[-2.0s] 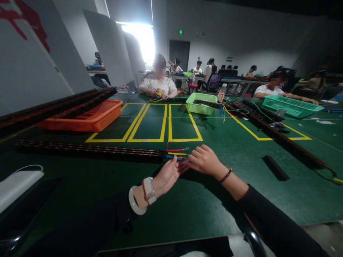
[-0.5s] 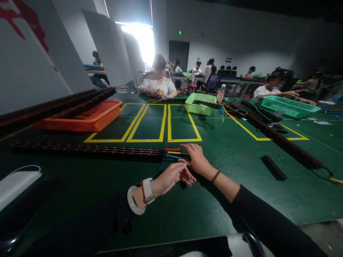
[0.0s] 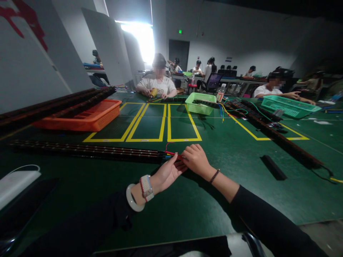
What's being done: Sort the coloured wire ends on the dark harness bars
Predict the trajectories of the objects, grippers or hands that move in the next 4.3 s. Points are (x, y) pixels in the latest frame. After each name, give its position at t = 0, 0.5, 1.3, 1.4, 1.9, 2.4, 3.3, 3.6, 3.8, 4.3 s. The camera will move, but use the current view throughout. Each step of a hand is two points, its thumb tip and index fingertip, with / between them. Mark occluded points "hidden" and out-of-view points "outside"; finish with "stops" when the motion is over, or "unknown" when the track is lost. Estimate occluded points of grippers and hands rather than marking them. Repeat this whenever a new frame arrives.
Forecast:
left hand: (179, 155)/(184, 157) (177, 155)/(179, 157) (177, 155)/(185, 159) (178, 155)/(186, 159) (177, 154)/(183, 157) (177, 155)/(183, 158) (177, 154)/(184, 157) (183, 160)/(187, 166) stops
right hand: (182, 156)/(184, 159) (181, 162)/(179, 159) (182, 151)/(186, 152) (182, 150)/(186, 151) (185, 164)/(192, 165) (186, 151)/(191, 156) (183, 158)/(190, 161) (183, 156)/(190, 163) (183, 157)/(191, 161) (180, 156)/(180, 144)

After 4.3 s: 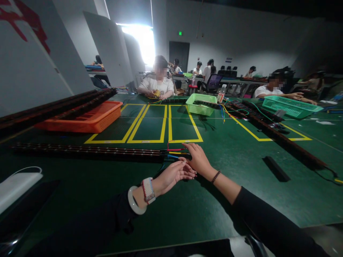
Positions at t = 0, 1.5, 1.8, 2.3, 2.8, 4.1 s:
left hand: (186, 162)/(190, 167) (179, 155)/(182, 158) stops
right hand: (181, 157)/(182, 145) (182, 166)/(182, 159) (183, 163)/(185, 162) (183, 158)/(184, 159) (185, 152)/(186, 157) (187, 153)/(193, 156)

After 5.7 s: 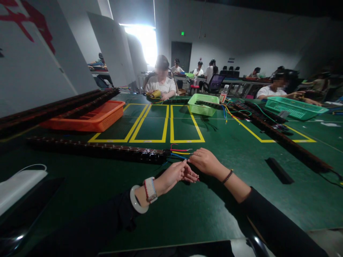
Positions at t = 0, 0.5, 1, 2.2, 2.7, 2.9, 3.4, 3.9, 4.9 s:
left hand: (188, 161)/(191, 171) (190, 163)/(193, 174) (186, 160)/(191, 166) (180, 154)/(184, 157) stops
right hand: (189, 161)/(193, 164) (189, 161)/(187, 150) (188, 158)/(185, 157) (186, 163)/(190, 163) (187, 152)/(189, 158) (187, 148)/(188, 153) (188, 164)/(196, 165) (190, 152)/(196, 158) (188, 160)/(194, 162)

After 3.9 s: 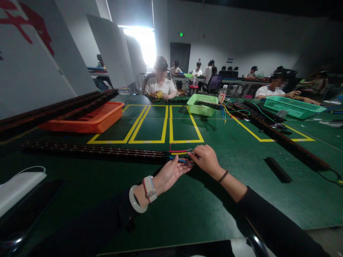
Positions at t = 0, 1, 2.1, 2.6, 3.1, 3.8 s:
short dark harness bar with coloured wires: (101, 152) (101, 151) (97, 153) (111, 152) (108, 150) (135, 133)
left hand: (180, 156)/(186, 159) (178, 155)/(186, 158) (192, 170)/(192, 188) (182, 163)/(179, 157) (182, 166)/(180, 154) (182, 166)/(185, 155)
right hand: (189, 152)/(195, 157) (187, 160)/(193, 162) (170, 161)/(167, 150) (187, 149)/(183, 143) (178, 158)/(180, 146) (213, 132)/(210, 119)

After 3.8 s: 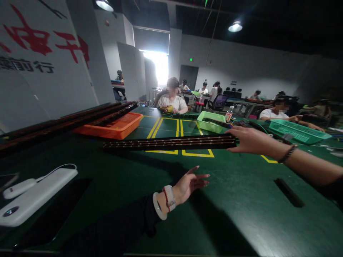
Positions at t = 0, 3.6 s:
short dark harness bar with coloured wires: (171, 143) (214, 121)
left hand: (198, 177)/(199, 167) (177, 159)/(181, 157)
right hand: (228, 149)/(224, 137) (218, 127)/(224, 128)

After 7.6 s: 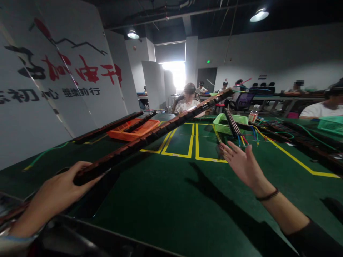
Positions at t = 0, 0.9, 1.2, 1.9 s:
long dark harness bar with coloured wires: (158, 133) (231, 167) (222, 167) (161, 155)
left hand: (105, 175)/(99, 167) (153, 159)/(159, 152) (142, 155)/(149, 149) (134, 152)/(135, 143)

